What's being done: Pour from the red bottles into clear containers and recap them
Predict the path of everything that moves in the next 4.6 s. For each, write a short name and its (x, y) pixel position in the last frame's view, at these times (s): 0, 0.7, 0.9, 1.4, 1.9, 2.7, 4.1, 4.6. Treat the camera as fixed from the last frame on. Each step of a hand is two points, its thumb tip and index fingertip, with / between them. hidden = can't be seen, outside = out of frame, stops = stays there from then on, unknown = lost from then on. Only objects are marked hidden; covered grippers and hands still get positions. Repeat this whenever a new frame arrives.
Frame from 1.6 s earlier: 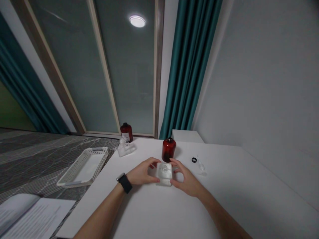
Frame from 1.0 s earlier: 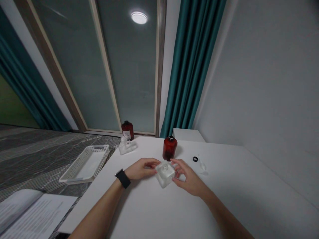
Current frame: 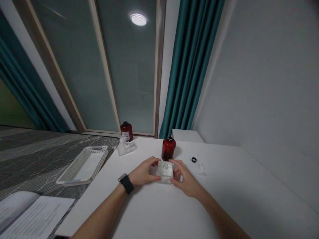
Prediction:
white pump head with tube: (201, 167) (201, 163) (201, 162) (201, 160) (185, 162) (175, 157) (166, 162) (166, 161)
right hand: (172, 179)/(168, 162) (197, 159)/(196, 153) (198, 162)/(201, 156) (196, 160)/(198, 154) (184, 162)/(182, 159) (176, 160)/(169, 158) (168, 169)/(168, 153) (167, 169)/(167, 153)

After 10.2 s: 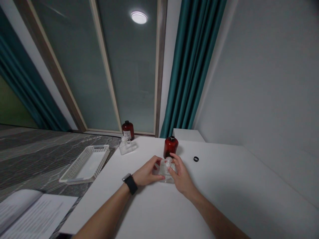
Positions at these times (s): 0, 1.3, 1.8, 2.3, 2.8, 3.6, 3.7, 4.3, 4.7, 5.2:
clear square dispenser bottle: (167, 172) (167, 172) (167, 172) (167, 172) (154, 159) (151, 154) stops
white pump head with tube: (169, 161) (169, 161) (169, 162) (169, 161) (155, 149) (151, 144) stops
red bottle: (171, 147) (171, 147) (171, 147) (171, 147) (171, 147) (171, 147) (171, 147) (171, 148) (170, 162) (171, 169)
left hand: (164, 178)/(165, 163) (164, 179)/(165, 164) (164, 179)/(165, 163) (164, 179)/(164, 164) (151, 162)/(152, 151) (149, 156)/(144, 140) (149, 155)/(145, 140) (150, 155)/(152, 156) (156, 160)/(159, 155) (168, 173)/(168, 154)
right hand: (167, 167)/(169, 155) (170, 165)/(167, 157) (173, 166)/(169, 156) (178, 161)/(173, 157) (172, 169)/(167, 167) (193, 158)/(191, 154) (194, 158)/(193, 152) (172, 150)/(177, 136) (173, 164)/(177, 143) (188, 160)/(185, 146)

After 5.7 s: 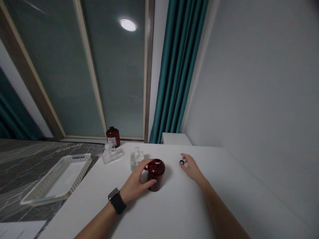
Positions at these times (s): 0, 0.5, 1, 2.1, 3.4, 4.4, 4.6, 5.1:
small black bottle cap: (182, 162) (180, 160) (171, 155) (157, 162) stops
left hand: (153, 179)/(153, 161) (154, 179)/(154, 160) (153, 180)/(152, 162) (153, 181)/(151, 162) (153, 181)/(151, 162) (152, 176)/(152, 163) (149, 168)/(151, 160) (160, 164)/(159, 162)
right hand: (182, 163)/(180, 155) (180, 161)/(178, 155) (172, 153)/(170, 152) (158, 164)/(157, 162) (158, 167)/(158, 162) (159, 178)/(159, 157) (155, 183)/(157, 158) (154, 184)/(156, 162)

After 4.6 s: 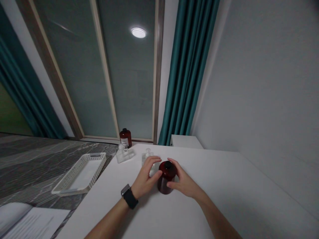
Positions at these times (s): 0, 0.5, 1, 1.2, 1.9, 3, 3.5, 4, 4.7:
left hand: (161, 169)/(163, 161) (172, 166)/(170, 164) (170, 168)/(167, 163) (171, 167)/(167, 164) (170, 168)/(166, 165) (166, 179)/(164, 159) (166, 180)/(163, 164) (166, 181)/(166, 164) (153, 164)/(155, 164)
right hand: (166, 184)/(168, 159) (165, 185)/(167, 164) (165, 185)/(166, 164) (165, 185)/(166, 164) (166, 186)/(166, 164) (176, 166)/(175, 155) (170, 166)/(170, 155) (171, 167)/(170, 160) (170, 172)/(172, 157)

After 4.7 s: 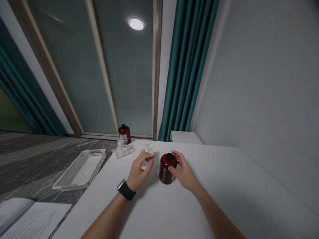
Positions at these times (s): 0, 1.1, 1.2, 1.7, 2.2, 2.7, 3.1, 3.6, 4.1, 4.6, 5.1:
clear square dispenser bottle: (147, 157) (146, 156) (146, 156) (151, 165) (171, 166) (195, 157) (210, 149) (226, 143) (236, 142) (242, 140) (242, 141)
white pump head with tube: (147, 147) (147, 148) (147, 148) (153, 155) (170, 160) (189, 155) (205, 151) (220, 146) (231, 145) (238, 142) (237, 142)
red bottle: (167, 169) (162, 147) (162, 146) (162, 146) (162, 146) (162, 146) (162, 146) (162, 146) (162, 146) (162, 146) hidden
small black bottle cap: (169, 156) (163, 137) (164, 137) (164, 137) (164, 137) (164, 137) (164, 137) (164, 137) (164, 137) hidden hidden
left hand: (152, 160)/(154, 159) (147, 160)/(145, 150) (147, 161)/(145, 150) (153, 170)/(151, 158) (167, 175)/(167, 160) (186, 169)/(185, 157) (202, 162)/(201, 152) (216, 156)/(214, 147) (227, 152)/(223, 144) (234, 149)/(228, 141) (231, 152)/(227, 142)
right hand: (169, 167)/(171, 152) (164, 143)/(164, 136) (165, 143)/(166, 134) (163, 169)/(161, 157) (176, 176)/(173, 162) (194, 169)/(192, 156) (212, 166)/(212, 151) (233, 157)/(231, 152) (252, 160)/(254, 156) (250, 160)/(254, 156) (250, 159)/(253, 156)

